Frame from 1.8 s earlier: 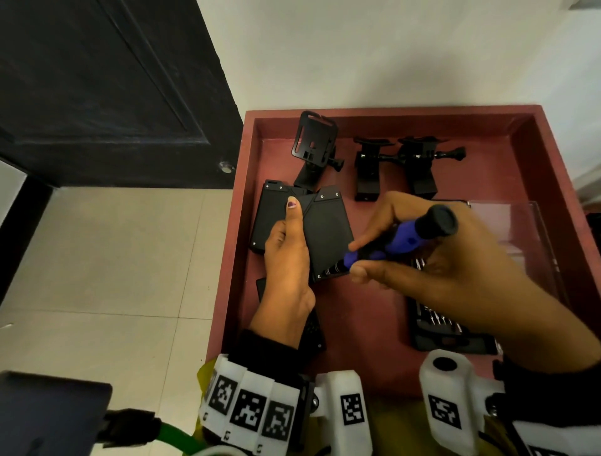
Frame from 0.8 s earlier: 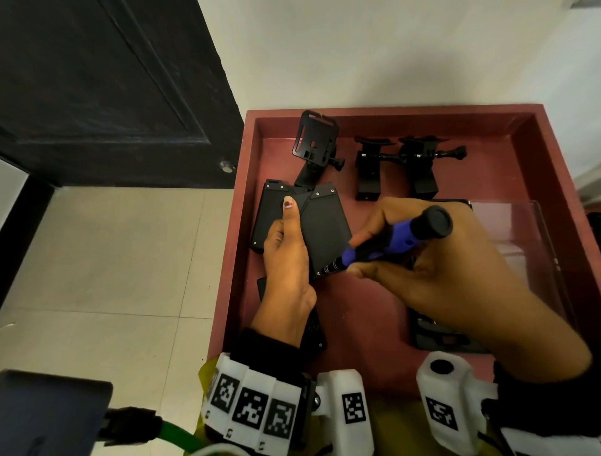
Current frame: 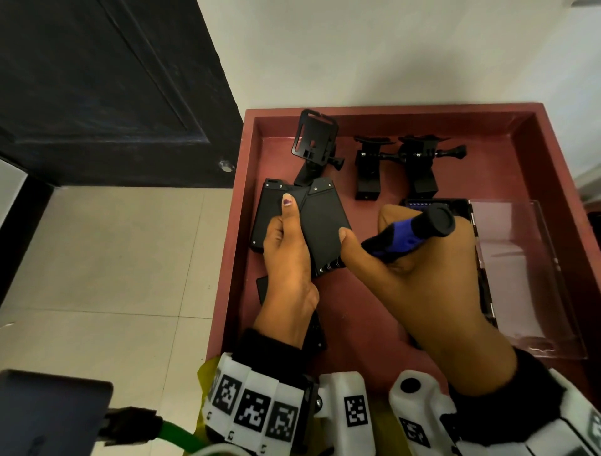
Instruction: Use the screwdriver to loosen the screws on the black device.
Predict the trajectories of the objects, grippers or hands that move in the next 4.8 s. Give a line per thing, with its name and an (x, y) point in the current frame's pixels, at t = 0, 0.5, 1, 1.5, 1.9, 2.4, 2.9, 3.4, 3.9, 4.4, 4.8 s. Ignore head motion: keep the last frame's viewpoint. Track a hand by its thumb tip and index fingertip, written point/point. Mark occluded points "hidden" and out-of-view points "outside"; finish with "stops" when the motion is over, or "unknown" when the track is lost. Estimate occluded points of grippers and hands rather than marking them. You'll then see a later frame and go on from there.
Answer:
blue and black screwdriver: (387, 242) (457, 222) (455, 214) (455, 214) (449, 216) (438, 209) (418, 210) (423, 209) (413, 218) (410, 213) (409, 211)
left hand: (289, 195)/(311, 209) (277, 190)/(296, 212) (269, 193)/(297, 208) (268, 194)/(292, 216) (270, 193)/(292, 216) (269, 195)/(295, 214) (269, 192)/(288, 218) (271, 192)/(293, 216) (274, 192)/(292, 220) stops
right hand: (343, 230)/(398, 262) (397, 209)/(410, 245) (409, 208)/(407, 228) (408, 204)/(406, 226) (397, 207)/(405, 230) (369, 225)/(407, 195) (372, 229)/(397, 220) (363, 223)/(387, 216) (363, 234)/(408, 232) (374, 244)/(376, 224) (368, 237)/(385, 219)

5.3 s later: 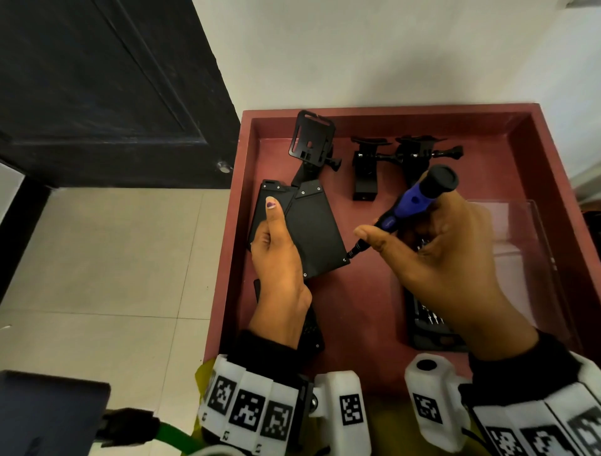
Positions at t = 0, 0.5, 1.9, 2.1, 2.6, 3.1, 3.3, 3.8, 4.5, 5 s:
blue and black screwdriver: (404, 208) (404, 201) (431, 210) (482, 181) (516, 168) (525, 164) (515, 165) (475, 182) (399, 205) (444, 179)
plain black rectangular device: (311, 228) (310, 228) (334, 225) (330, 225) (379, 271) (371, 276) stops
black rectangular device with red mark: (259, 214) (259, 214) (259, 214) (259, 214) (259, 214) (259, 214) (291, 202) (298, 208) (355, 205) (347, 211)
left hand: (269, 196)/(287, 222) (270, 195)/(292, 218) (303, 195)/(314, 217) (308, 197)/(315, 221) (360, 238)/(340, 238) (308, 237)/(253, 203) (302, 239)/(246, 201) (316, 236)/(274, 214) (333, 201)/(336, 191) (316, 190)/(317, 196)
right hand: (360, 229)/(387, 214) (356, 220)/(395, 199) (396, 215)/(413, 208) (445, 186)/(464, 173) (479, 170)/(500, 155) (490, 166)/(506, 156) (481, 167)/(498, 157) (457, 172)/(460, 173) (429, 190)/(409, 191) (465, 168)/(450, 165)

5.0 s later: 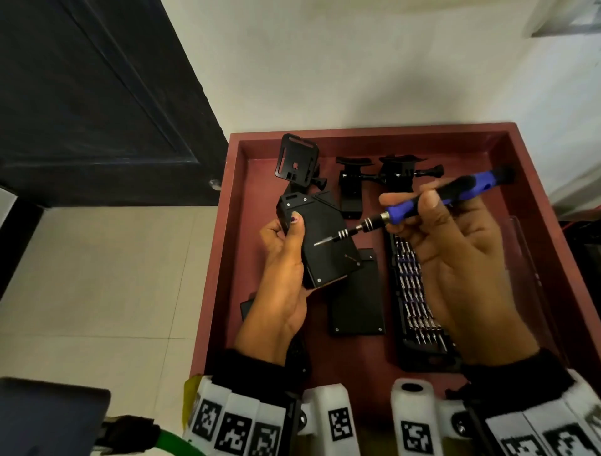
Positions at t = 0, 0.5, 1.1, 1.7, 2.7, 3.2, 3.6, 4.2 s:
blue and black screwdriver: (418, 204) (401, 227) (396, 229) (393, 249) (380, 245) (378, 245) (379, 242) (387, 249)
black rectangular device with red mark: (321, 240) (313, 239) (313, 240) (315, 240) (313, 239) stops
left hand: (299, 212)/(301, 218) (287, 211)/(291, 221) (288, 211)/(291, 222) (292, 214)/(292, 223) (290, 212)/(292, 222) (285, 210)/(286, 221) stops
right hand: (435, 195)/(423, 190) (377, 238)/(379, 224) (371, 240)/(373, 226) (342, 254)/(377, 252) (331, 243)/(357, 238) (334, 272)/(359, 258) (321, 257)/(344, 225) (339, 249)/(378, 252)

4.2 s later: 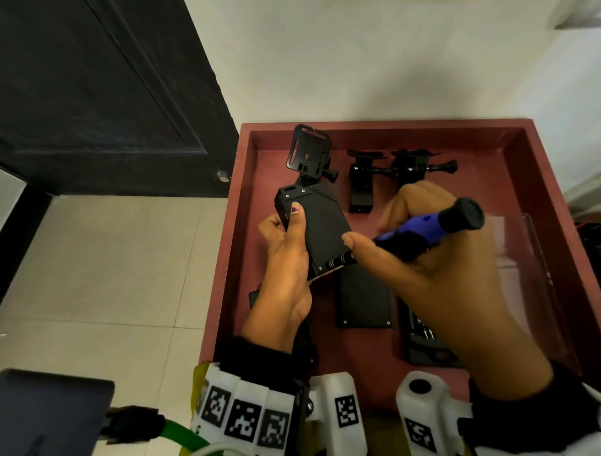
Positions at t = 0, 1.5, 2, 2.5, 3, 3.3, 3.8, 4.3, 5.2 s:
blue and black screwdriver: (404, 240) (406, 227) (408, 226) (396, 226) (395, 228) (411, 236) (407, 223) (402, 228) (400, 226)
right hand: (355, 238)/(393, 243) (348, 235)/(379, 219) (350, 237)/(390, 240) (355, 252)/(362, 235) (353, 262)/(355, 242) (348, 246)/(387, 243) (359, 242)/(386, 217) (354, 251)/(370, 231) (355, 259)/(365, 221)

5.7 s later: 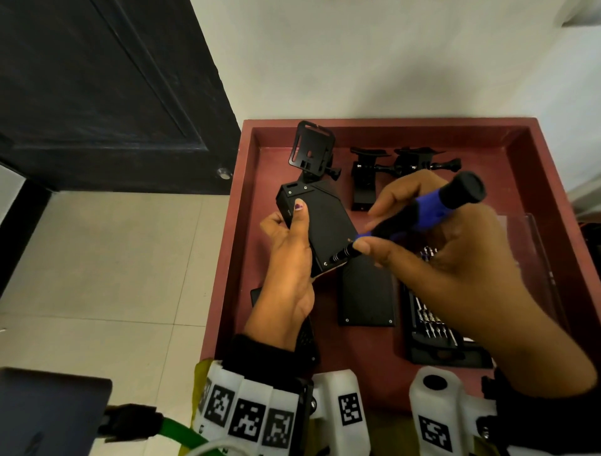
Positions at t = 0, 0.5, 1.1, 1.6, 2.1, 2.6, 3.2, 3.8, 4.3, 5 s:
blue and black screwdriver: (407, 219) (415, 224) (508, 211) (499, 211) (509, 193) (492, 195) (440, 190) (438, 186) (447, 194) (462, 201)
black rectangular device with red mark: (322, 227) (323, 226) (327, 210) (328, 205) (328, 205) (325, 207) (318, 213) (318, 214) (324, 217) (325, 218)
left hand: (301, 197)/(299, 210) (301, 198)/(299, 208) (340, 234)/(313, 197) (339, 237)/(314, 192) (357, 234)/(308, 188) (340, 226)/(301, 189) (332, 214)/(292, 192) (332, 214)/(295, 193) (339, 216)/(303, 194) (339, 216)/(303, 193)
right hand: (354, 243)/(377, 222) (353, 232)/(396, 234) (532, 162)/(516, 189) (510, 157)/(504, 184) (487, 155)/(504, 171) (444, 169)/(468, 175) (408, 203)/(444, 172) (399, 209)/(407, 182) (401, 218)/(414, 188) (399, 215)/(418, 195)

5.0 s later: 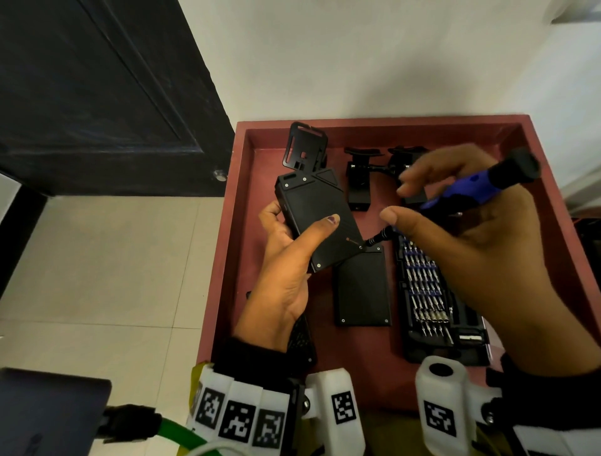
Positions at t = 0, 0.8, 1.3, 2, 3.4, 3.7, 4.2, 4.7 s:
blue and black screwdriver: (451, 200) (444, 204) (441, 207) (438, 209) (431, 203) (436, 208) (453, 207) (426, 198)
black rectangular device with red mark: (319, 218) (316, 220) (313, 219) (315, 220) (313, 220) (313, 221) (316, 224) (324, 237)
left hand: (333, 216)/(297, 194) (329, 213)/(295, 195) (327, 213)/(290, 196) (330, 216)/(294, 195) (326, 215)/(294, 196) (326, 217)/(308, 193) (306, 197)/(305, 189) (293, 192)/(319, 199)
right hand: (390, 215)/(408, 194) (395, 198)/(420, 213) (391, 239)/(399, 222) (378, 231)/(393, 219) (390, 236)/(395, 212) (389, 228)/(421, 217) (420, 188)/(433, 212) (395, 202)/(420, 187)

